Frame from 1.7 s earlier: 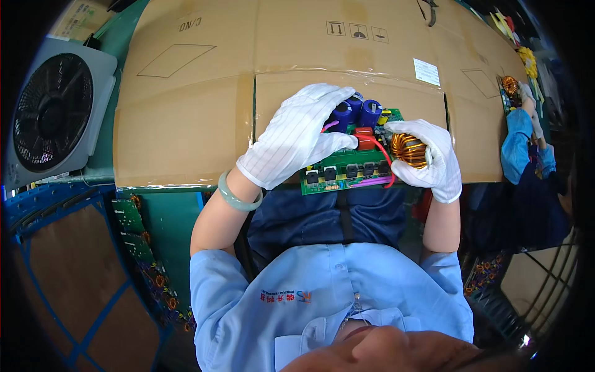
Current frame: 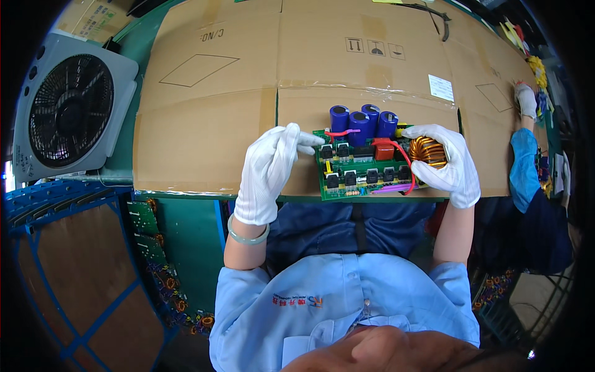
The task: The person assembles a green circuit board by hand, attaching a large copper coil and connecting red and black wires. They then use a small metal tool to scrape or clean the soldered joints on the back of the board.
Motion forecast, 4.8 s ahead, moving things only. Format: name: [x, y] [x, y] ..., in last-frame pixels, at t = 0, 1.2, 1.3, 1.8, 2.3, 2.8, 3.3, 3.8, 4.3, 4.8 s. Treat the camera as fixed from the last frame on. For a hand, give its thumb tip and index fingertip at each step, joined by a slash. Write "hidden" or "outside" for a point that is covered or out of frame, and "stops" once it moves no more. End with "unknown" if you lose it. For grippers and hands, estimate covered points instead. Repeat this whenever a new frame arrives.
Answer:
green circuit board with copper coil: [374, 158] [374, 163] [373, 164] [387, 155] [377, 167] [374, 165] [375, 151] [365, 144] [369, 147] [362, 149]
white utility knife: hidden [433, 164] [430, 170] [429, 169] [412, 203] [419, 213] [374, 99] [407, 152] [449, 169] [447, 186]
left hand: [289, 125]/[313, 143] [323, 150]/[328, 147] [326, 151]/[329, 147] [381, 172]/[396, 160] [355, 118]/[349, 113] [371, 129]/[361, 121] [361, 174]/[369, 166] [368, 180]/[379, 164] [322, 167]/[330, 158] [312, 178]/[324, 167]
right hand: [410, 166]/[412, 137] [401, 175]/[409, 144] [400, 179]/[407, 148] [398, 176]/[408, 146] [392, 201]/[407, 161] [400, 201]/[423, 174] [385, 113]/[367, 92] [403, 152]/[392, 136] [429, 177]/[419, 171] [428, 188]/[419, 184]

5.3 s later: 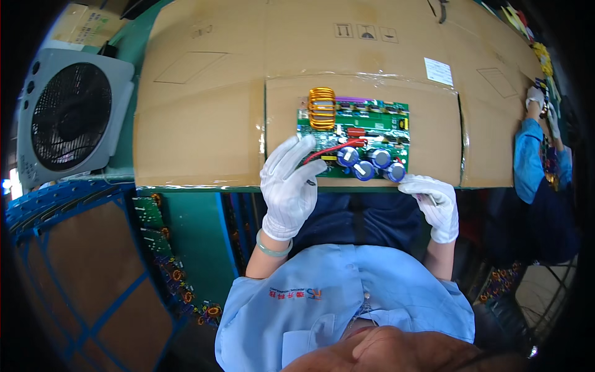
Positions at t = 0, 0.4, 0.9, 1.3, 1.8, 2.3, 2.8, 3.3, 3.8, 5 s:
green circuit board with copper coil: [353, 138] [352, 137] [345, 135] [347, 132] [352, 135] [352, 137] [352, 135] [353, 133] [351, 143] [342, 159]
white utility knife: [458, 148] [468, 123] [361, 96] [365, 79] [395, 108] [389, 92] [412, 104] [414, 94] [436, 149] [409, 185]
yellow tape strip: hidden hidden hidden hidden [352, 108] [360, 109] [364, 109] [371, 110] [375, 125] [372, 144]
left hand: [314, 170]/[325, 163] [370, 200]/[376, 176] [384, 179]/[386, 154] [380, 177]/[388, 151] [375, 177]/[386, 152] [370, 176]/[384, 152] [371, 174]/[382, 149] [371, 177]/[385, 146] [374, 200]/[381, 180] [352, 218]/[360, 201]
right hand: [417, 196]/[407, 189] [429, 128]/[421, 113] [349, 112]/[358, 98] [350, 99]/[357, 90] [382, 118]/[384, 103] [381, 100]/[383, 90] [395, 115]/[403, 100] [400, 104]/[408, 95] [418, 149]/[430, 124] [406, 194]/[420, 181]

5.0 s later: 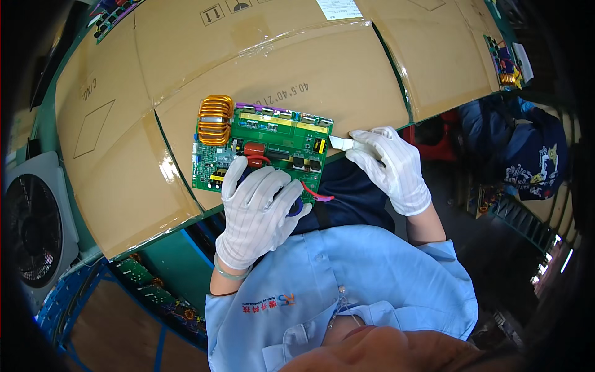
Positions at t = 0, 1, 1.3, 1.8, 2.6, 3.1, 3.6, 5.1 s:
white utility knife: [351, 145] [351, 140] [352, 132] hidden hidden [350, 165] [328, 157] [340, 172]
yellow tape strip: [284, 122] [259, 129] [269, 126] [301, 70] [407, 86] [389, 92] stops
yellow tape strip: hidden hidden hidden hidden hidden [277, 162] [267, 168] [293, 166]
right hand: [352, 156]/[362, 135] [352, 148]/[349, 120] [358, 143]/[328, 125] [394, 76]/[349, 43] [427, 131]/[432, 101] [335, 178]/[338, 137] [306, 170]/[311, 141] [340, 183]/[344, 160]

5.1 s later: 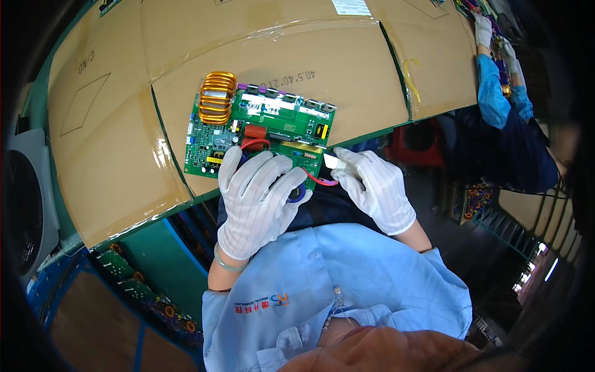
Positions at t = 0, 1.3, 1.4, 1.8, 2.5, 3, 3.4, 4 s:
green circuit board with copper coil: [258, 137] [257, 135] [257, 135] [255, 134] [255, 135] [252, 137] [257, 131] [301, 115]
white utility knife: [338, 164] [325, 156] [324, 157] hidden hidden [329, 216] [319, 192] [377, 154]
yellow tape strip: [302, 147] [298, 147] [299, 146] [410, 69] [418, 94] stops
left hand: [296, 190]/[300, 175] [303, 192]/[298, 176] [297, 192]/[301, 175] [300, 191]/[300, 174] [293, 206]/[295, 183] [180, 182]/[170, 171] [181, 183]/[175, 172] [209, 135]/[198, 106]
right hand: [338, 175]/[344, 152] [336, 172]/[326, 150] [340, 171]/[324, 150] [423, 112]/[428, 83] [411, 131]/[424, 106] [302, 210]/[303, 188] [306, 178]/[299, 154] [349, 157]/[360, 126]

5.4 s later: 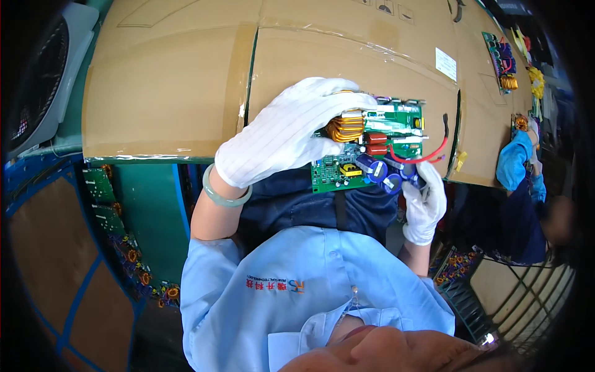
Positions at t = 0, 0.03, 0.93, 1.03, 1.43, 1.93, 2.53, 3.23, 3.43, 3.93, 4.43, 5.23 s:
green circuit board with copper coil: [370, 141] [371, 140] [333, 87] [328, 85] [333, 84] [331, 83] [332, 86] [333, 89] [332, 91] stops
white utility knife: [424, 191] [428, 188] [424, 53] [404, 47] [414, 64] stops
metal tweezers: hidden hidden outside outside outside outside [446, 152] [439, 160] [416, 150] [391, 137] [382, 138] [396, 137]
left hand: [347, 146]/[360, 108] [348, 149]/[359, 110] [331, 142]/[312, 105] [331, 142]/[311, 104] [325, 144]/[306, 109] [329, 148]/[311, 112] [322, 139]/[306, 97] [326, 140]/[306, 97] [326, 139]/[305, 97] [243, 132]/[270, 95] [229, 133]/[263, 93] [239, 130]/[268, 94]
right hand: [401, 181]/[417, 164] [405, 179]/[420, 160] [406, 59]/[414, 43] [402, 58]/[411, 42] outside outside [442, 152]/[452, 139] [429, 161]/[438, 154] [392, 146]/[397, 131] [372, 133]/[369, 120] [375, 131]/[365, 122] [381, 133]/[372, 124]

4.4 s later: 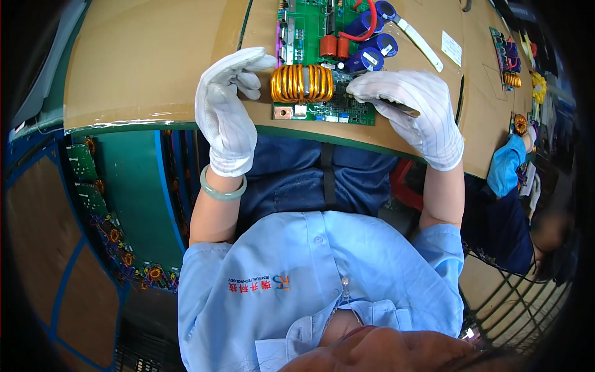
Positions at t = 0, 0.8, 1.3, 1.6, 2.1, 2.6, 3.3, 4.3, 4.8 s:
metal tweezers: [387, 102] [402, 105] [391, 116] [392, 111] [392, 110] [402, 94] [402, 99] [403, 99] [402, 108]
left hand: [208, 90]/[252, 52] [219, 88]/[257, 53] [223, 85]/[258, 55] [226, 90]/[258, 53] [224, 85]/[258, 54] [215, 88]/[255, 53] [213, 94]/[246, 55] [216, 90]/[252, 54] [218, 92]/[256, 54]

